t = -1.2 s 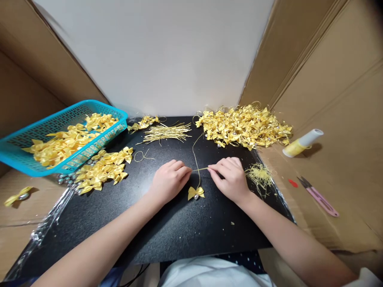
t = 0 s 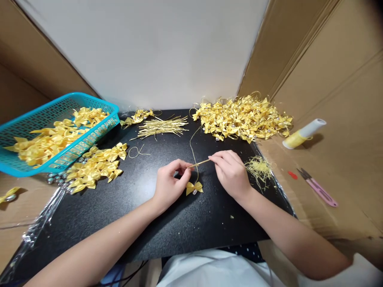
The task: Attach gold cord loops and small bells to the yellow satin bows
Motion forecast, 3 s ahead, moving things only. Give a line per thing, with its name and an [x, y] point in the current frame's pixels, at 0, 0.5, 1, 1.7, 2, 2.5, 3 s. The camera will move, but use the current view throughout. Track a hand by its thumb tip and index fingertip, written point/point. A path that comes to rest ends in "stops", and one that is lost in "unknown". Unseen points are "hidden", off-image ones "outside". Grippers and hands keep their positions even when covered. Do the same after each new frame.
gold twist tie: [200, 163] [200, 166] [198, 169] [200, 170] stops
left hand: [189, 169]/[193, 171] [198, 174]/[194, 177] [197, 172]/[200, 171] stops
right hand: [215, 160]/[205, 161] [206, 167]/[204, 164] [201, 170]/[204, 171] [202, 169]/[206, 168] stops

